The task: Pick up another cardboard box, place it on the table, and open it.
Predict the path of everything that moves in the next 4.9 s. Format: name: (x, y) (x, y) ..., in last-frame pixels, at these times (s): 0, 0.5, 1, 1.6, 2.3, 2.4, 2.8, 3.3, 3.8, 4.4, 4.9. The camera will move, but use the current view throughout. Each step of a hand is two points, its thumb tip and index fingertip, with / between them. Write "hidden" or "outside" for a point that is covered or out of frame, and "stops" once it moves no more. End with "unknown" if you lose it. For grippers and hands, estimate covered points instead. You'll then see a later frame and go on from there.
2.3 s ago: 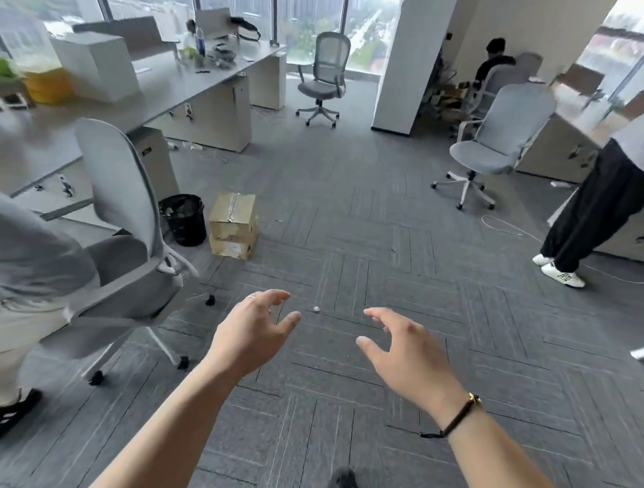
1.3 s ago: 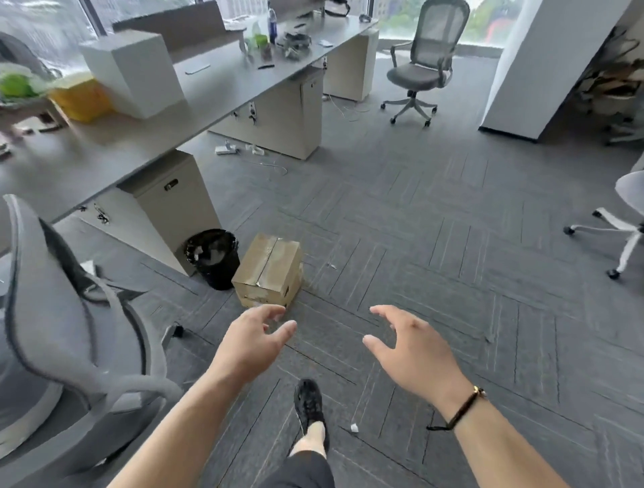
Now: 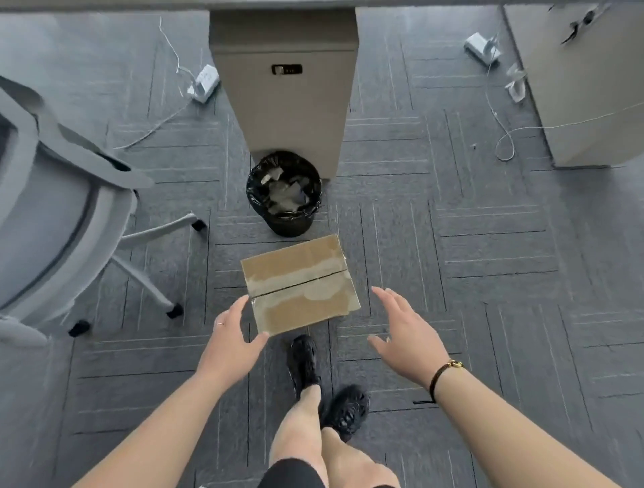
brown cardboard box: (300, 285) (300, 285) (303, 277) (391, 160) outside outside outside outside outside outside outside
left hand: (268, 330)/(246, 292) (283, 310)/(250, 288) (285, 303)/(250, 274) (356, 187)/(298, 95) outside outside outside outside outside outside outside
right hand: (369, 332)/(375, 284) (334, 303)/(342, 268) (333, 299)/(346, 258) (458, 212)/(517, 129) outside outside outside outside outside outside outside

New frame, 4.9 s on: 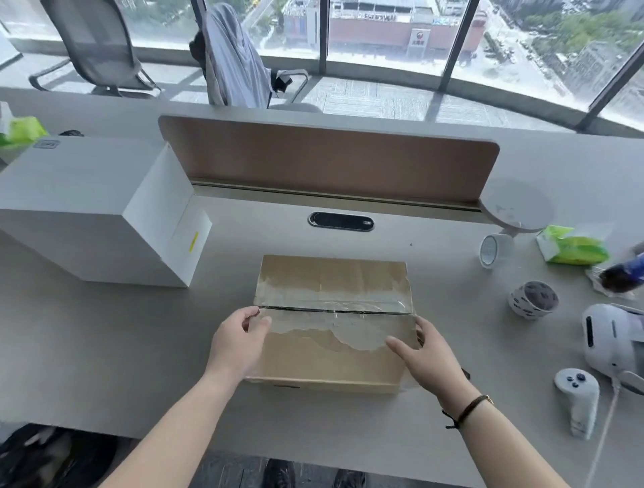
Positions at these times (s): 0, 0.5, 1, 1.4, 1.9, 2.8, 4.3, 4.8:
brown cardboard box: (333, 320) (333, 327) (333, 343) (332, 346) (332, 340) (336, 333) (334, 324) (339, 300)
left hand: (265, 316)/(258, 308) (238, 313)/(253, 332) (260, 360)/(254, 333) (263, 357)/(248, 329) (265, 324)/(266, 294) (309, 278)/(297, 244) (253, 351)/(237, 307) (267, 318)/(248, 276)
right hand: (386, 337)/(412, 314) (444, 329)/(420, 347) (408, 389)/(419, 361) (404, 381)/(416, 352) (391, 317)/(410, 302) (349, 290)/(364, 264) (406, 356)/(422, 314) (344, 318)/(356, 271)

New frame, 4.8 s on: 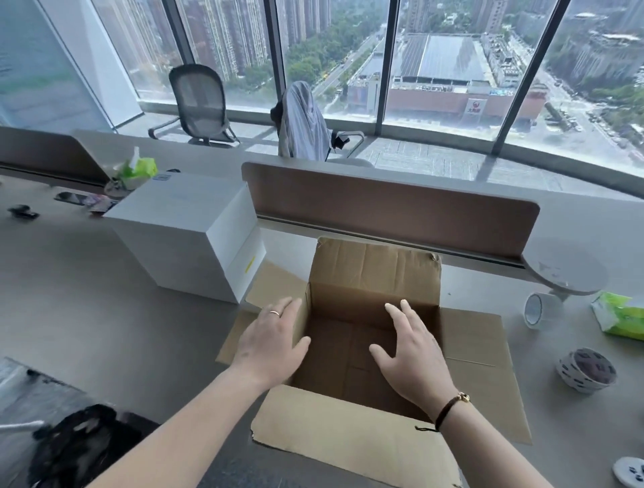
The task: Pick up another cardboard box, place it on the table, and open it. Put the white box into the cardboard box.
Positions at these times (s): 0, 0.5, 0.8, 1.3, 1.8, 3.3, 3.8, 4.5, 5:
white box with blue-outlined label: (183, 218) (183, 218) (183, 218) (183, 218) (186, 215) (301, 235) (363, 293) (373, 316) (367, 348)
left hand: (307, 330)/(295, 292) (259, 310)/(245, 274) (210, 272)/(198, 243) (123, 222)/(114, 203) (133, 234)/(141, 197) (255, 264)/(254, 198) (324, 328)/(309, 254) (321, 374)/(314, 310) (315, 387)/(314, 331)
right hand: (374, 343)/(390, 302) (322, 320)/(331, 281) (266, 289)/(277, 253) (187, 240)/(198, 209) (193, 247)/(202, 206) (323, 303)/(352, 245) (401, 363)/(420, 298) (405, 398)/(421, 335) (413, 428)/(406, 370)

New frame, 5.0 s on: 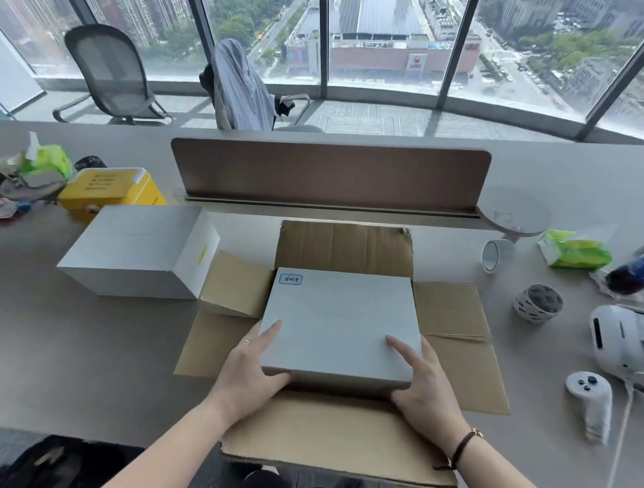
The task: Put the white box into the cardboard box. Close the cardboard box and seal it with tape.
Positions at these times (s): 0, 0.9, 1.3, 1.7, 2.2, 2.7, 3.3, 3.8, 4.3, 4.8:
brown cardboard box: (340, 347) (340, 347) (347, 331) (337, 332) (333, 334) (339, 331) (338, 330) (338, 330) (339, 327) (338, 320)
left hand: (292, 375)/(282, 318) (314, 354)/(302, 324) (312, 349)/(304, 318) (268, 333)/(255, 302) (217, 299)/(203, 286) (297, 338)/(298, 311) (253, 358)/(269, 330) (255, 383)/(263, 337) (265, 353)/(247, 321) (267, 289)/(256, 273)
right hand: (395, 394)/(382, 339) (428, 339)/(452, 303) (455, 285)/(449, 292) (360, 348)/(358, 316) (358, 346)/(358, 315) (360, 347)/(359, 314) (407, 361)/(393, 339) (424, 405)/(418, 372) (403, 360)/(413, 345) (385, 292)/(410, 275)

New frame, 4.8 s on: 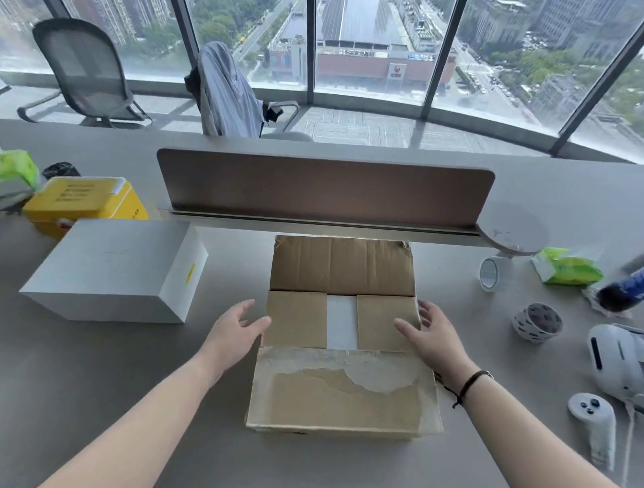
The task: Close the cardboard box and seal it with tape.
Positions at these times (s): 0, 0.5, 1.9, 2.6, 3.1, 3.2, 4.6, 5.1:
roll of clear tape: (495, 275) (495, 275) (495, 275) (495, 275) (495, 275) (499, 276) (511, 287) (521, 289)
left hand: (266, 318)/(253, 298) (261, 267)/(276, 276) (335, 374)/(322, 342) (420, 305)/(410, 278) (494, 276)/(477, 257) (501, 273)/(483, 255) (527, 251)/(530, 252) (530, 243)/(531, 245)
right hand: (394, 320)/(416, 300) (429, 273)/(410, 283) (362, 357)/(375, 320) (442, 310)/(449, 287) (516, 271)/(524, 264) (516, 267)/(522, 262) (537, 257)/(525, 256) (540, 255)/(534, 249)

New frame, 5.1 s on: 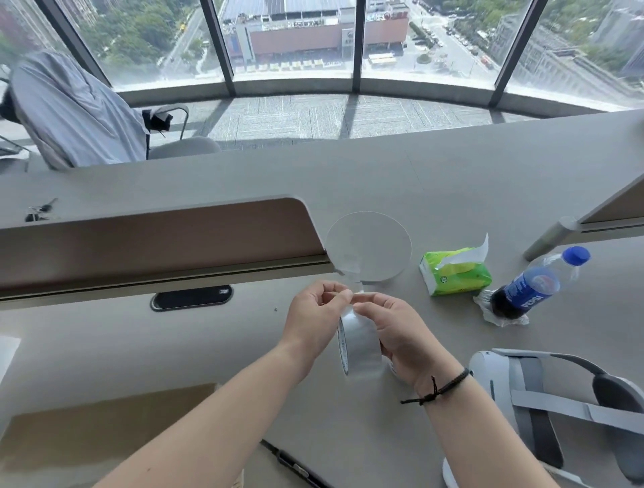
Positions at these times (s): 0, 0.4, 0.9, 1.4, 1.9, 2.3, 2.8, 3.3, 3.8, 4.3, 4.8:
roll of clear tape: (359, 342) (274, 415) outside outside outside outside hidden hidden hidden hidden hidden
left hand: (345, 291)/(348, 294) (210, 371)/(206, 351) outside outside outside outside outside outside outside outside outside
right hand: (353, 309)/(342, 304) (232, 390)/(211, 391) outside outside outside outside outside outside outside outside outside

